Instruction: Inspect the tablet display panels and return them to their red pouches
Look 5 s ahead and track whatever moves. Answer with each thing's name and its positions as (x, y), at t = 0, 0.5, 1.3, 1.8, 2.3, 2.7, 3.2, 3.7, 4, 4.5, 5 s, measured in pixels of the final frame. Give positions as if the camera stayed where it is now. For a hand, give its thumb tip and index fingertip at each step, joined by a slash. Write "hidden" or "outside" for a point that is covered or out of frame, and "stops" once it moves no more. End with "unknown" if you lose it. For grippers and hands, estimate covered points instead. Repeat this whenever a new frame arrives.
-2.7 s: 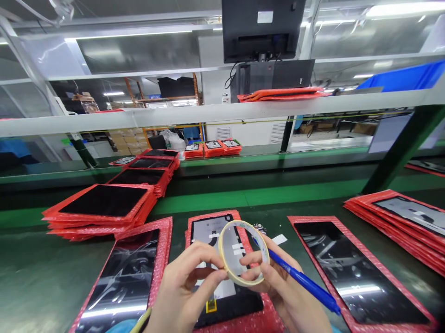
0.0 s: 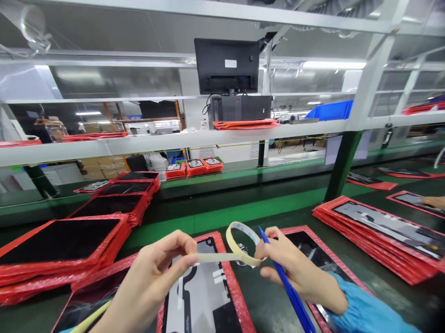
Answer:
roll of masking tape: (245, 244) (244, 200) (203, 116) (205, 123) (205, 129) stops
blue pen: (286, 282) (275, 221) (206, 122) (209, 126) (213, 130) (214, 130) (208, 130) (206, 127) (210, 120) (218, 167) (202, 198)
right hand: (257, 269)/(260, 268) (253, 213)/(263, 216) (203, 119)/(209, 118) (205, 129)/(207, 128) (206, 131)/(206, 132) (211, 130)/(207, 129) (205, 132)/(205, 130) (202, 129)/(203, 128) (204, 119)/(205, 121) (212, 167)/(210, 170) (202, 195)/(198, 198)

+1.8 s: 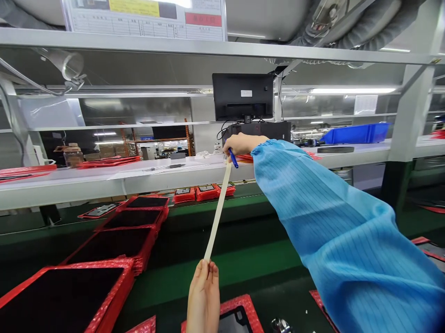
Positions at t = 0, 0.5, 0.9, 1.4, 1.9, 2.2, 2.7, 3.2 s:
roll of masking tape: (229, 155) (229, 161) stops
blue pen: (233, 158) (237, 162) (238, 162) (232, 162) (229, 158) (236, 152) (250, 212) (226, 249)
left hand: (204, 265)/(205, 259) (208, 267)/(209, 260) (210, 265)/(211, 260) (216, 264)/(216, 260) (222, 255)/(222, 254) (223, 257)/(223, 256) (209, 230)/(215, 231) (224, 243)/(224, 245)
right hand: (228, 161)/(231, 160) (230, 163)/(229, 164) (234, 162)/(231, 162) (228, 164)/(228, 162) (224, 161)/(225, 159) (229, 152)/(230, 153) (242, 210)/(240, 215) (226, 244)/(222, 248)

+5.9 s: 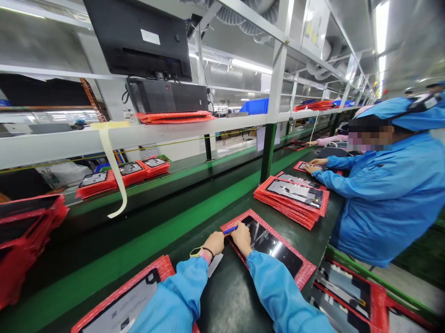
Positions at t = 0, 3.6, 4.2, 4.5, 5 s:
blue pen: (230, 230) (255, 296) (185, 320) (189, 317) (206, 292)
tablet display panel with silver back and ribbon cable: (125, 308) (125, 308) (125, 308) outside outside
black display panel on red pouch: (268, 248) (180, 109) stops
left hand: (232, 239)/(229, 235) outside outside outside outside/(93, 330)
right hand: (229, 228)/(232, 228) (227, 285)/(205, 301) outside outside (169, 295)/(179, 312)

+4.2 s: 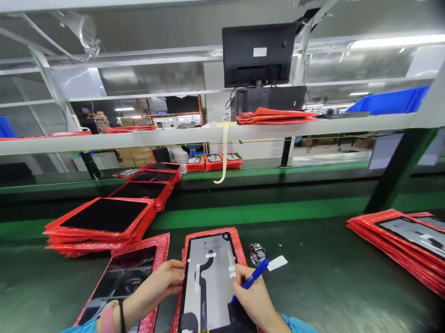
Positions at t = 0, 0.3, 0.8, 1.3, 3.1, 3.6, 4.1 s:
blue pen: (251, 279) (254, 281) (276, 271) (270, 224) hidden (272, 232) (250, 230)
tablet display panel with silver back and ribbon cable: (211, 283) (210, 284) (212, 269) (211, 223) (222, 218) (228, 215) (193, 200)
left hand: (187, 273)/(186, 266) (189, 268)/(186, 263) (203, 258)/(199, 242) (194, 208)/(189, 198) (225, 258)/(233, 253) (198, 214)/(197, 218) (164, 207)/(167, 205)
right hand: (232, 282)/(243, 289) (233, 282)/(245, 291) (246, 251)/(249, 270) (245, 209)/(234, 214) unknown

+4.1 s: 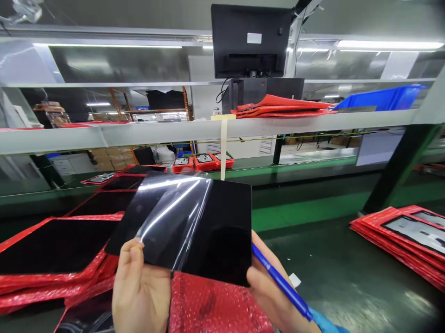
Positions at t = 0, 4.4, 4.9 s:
blue pen: (280, 280) (324, 252) (289, 244)
tablet display panel with silver back and ribbon cable: (184, 227) (231, 264) (233, 260)
right hand: (249, 261)/(242, 224) (290, 256)/(301, 265) (266, 234)/(274, 231)

